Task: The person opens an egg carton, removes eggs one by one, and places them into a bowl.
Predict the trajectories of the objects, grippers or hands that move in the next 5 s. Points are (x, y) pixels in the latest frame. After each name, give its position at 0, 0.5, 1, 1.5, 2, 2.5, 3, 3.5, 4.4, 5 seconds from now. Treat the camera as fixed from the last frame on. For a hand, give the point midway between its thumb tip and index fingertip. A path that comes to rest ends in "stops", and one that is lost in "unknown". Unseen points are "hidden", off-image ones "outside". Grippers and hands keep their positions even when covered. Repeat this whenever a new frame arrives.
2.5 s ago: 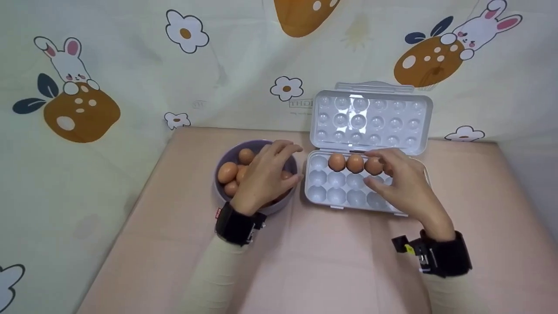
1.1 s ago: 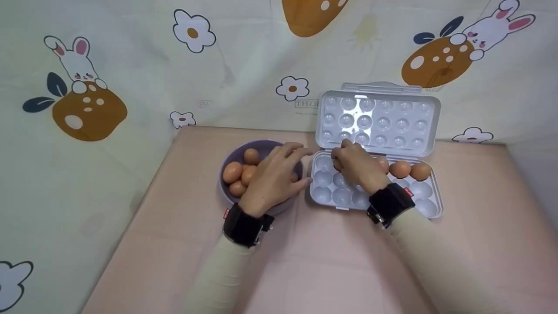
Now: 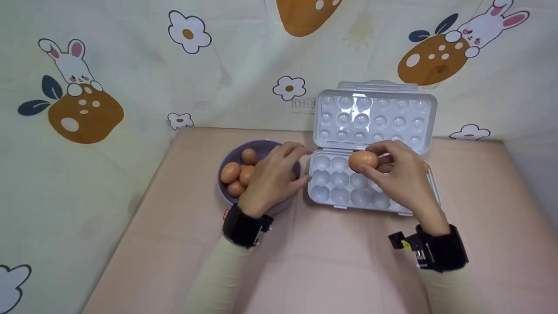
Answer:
brown egg: (363, 160) (360, 163) (338, 176) (318, 169) (271, 149) (265, 151) stops
left hand: (307, 166) (315, 167) (332, 180) (317, 172) (271, 154) (265, 153) (263, 155) (270, 150) (315, 163) (318, 169)
right hand: (359, 164) (358, 166) (338, 177) (339, 175) (350, 169) (353, 169) (350, 172) (356, 170) (372, 165) (375, 167)

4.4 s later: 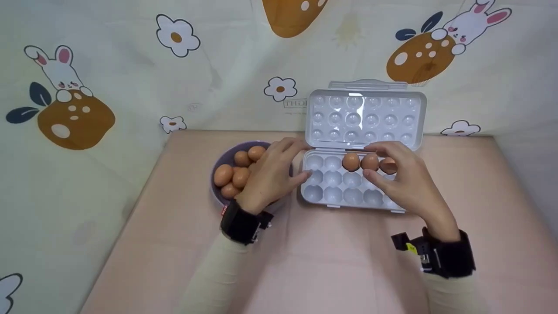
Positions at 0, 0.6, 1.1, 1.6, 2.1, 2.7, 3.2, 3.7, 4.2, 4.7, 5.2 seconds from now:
brown egg: (350, 161) (350, 161) (350, 161) (349, 162) (348, 162) (355, 158) (363, 165) (351, 169) (338, 175) (324, 173) (276, 163)
left hand: (306, 162) (309, 169) (310, 170) (310, 171) (312, 173) (311, 170) (314, 169) (321, 171) (333, 178) (324, 175) (279, 168)
right hand: (362, 164) (365, 165) (353, 163) (344, 165) (345, 167) (351, 161) (359, 167) (349, 171) (338, 177) (338, 175) (348, 169)

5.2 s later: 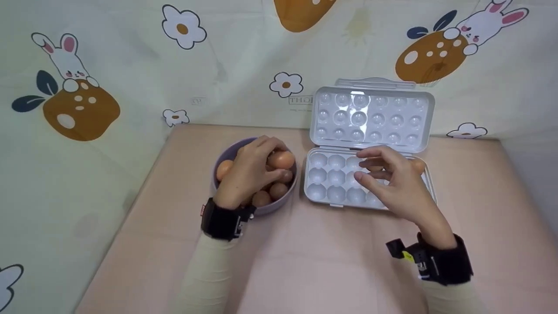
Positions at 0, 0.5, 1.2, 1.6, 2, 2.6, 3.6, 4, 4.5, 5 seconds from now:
brown egg: (281, 160) (270, 178) (265, 183) (264, 183) (262, 183) stops
left hand: (284, 165) (270, 181) (266, 183) (288, 169) (311, 166) (317, 170) (318, 170) (318, 170) (317, 167) (320, 165)
right hand: (354, 168) (360, 166) (366, 163) (375, 162) (377, 165) (377, 165) (367, 169) (369, 169) (368, 160) (365, 165)

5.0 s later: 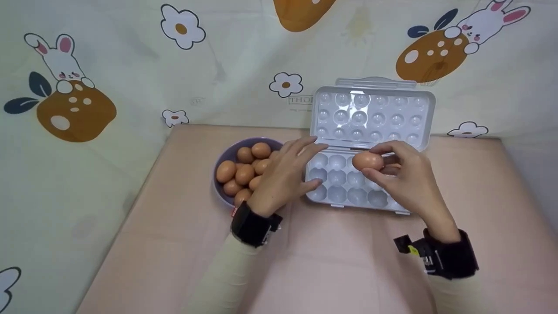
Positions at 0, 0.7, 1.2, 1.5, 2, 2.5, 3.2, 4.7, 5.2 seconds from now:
brown egg: (368, 162) (349, 172) (329, 174) (291, 165) (241, 177) (237, 188) hidden (231, 191) (231, 191)
left hand: (321, 165) (340, 175) (333, 178) (294, 169) (246, 181) (238, 191) (262, 177) (319, 169) (320, 170)
right hand: (365, 166) (348, 174) (345, 176) (366, 165) (380, 159) (383, 157) (392, 156) (389, 166) (387, 169)

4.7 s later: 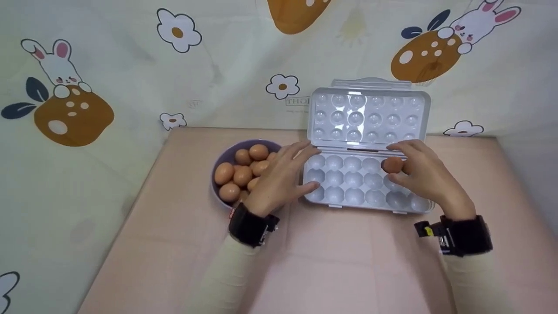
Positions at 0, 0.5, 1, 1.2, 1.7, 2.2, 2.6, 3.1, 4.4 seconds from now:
brown egg: (392, 165) (390, 164) (390, 164) (390, 164) (384, 159) (381, 160) (378, 161) (353, 168) (245, 152)
left hand: (316, 170) (317, 171) (317, 172) (318, 171) (318, 169) (317, 167) (318, 165) (332, 171) (246, 156)
right hand: (386, 166) (384, 169) (386, 169) (387, 166) (379, 162) (378, 163) (374, 165) (354, 171) (366, 165)

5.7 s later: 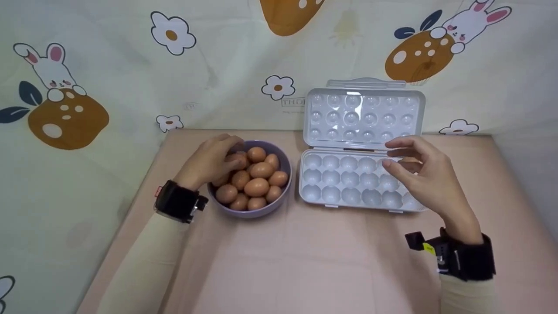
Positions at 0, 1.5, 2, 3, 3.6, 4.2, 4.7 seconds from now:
brown egg: (408, 167) (408, 167) (407, 165) (407, 162) (383, 159) (359, 164) (337, 172)
left hand: (243, 156) (309, 166) (314, 171) (316, 170) (314, 166) (316, 166) (331, 176)
right hand: (382, 157) (391, 161) (398, 164) (401, 165) (380, 162) (358, 166) (338, 172)

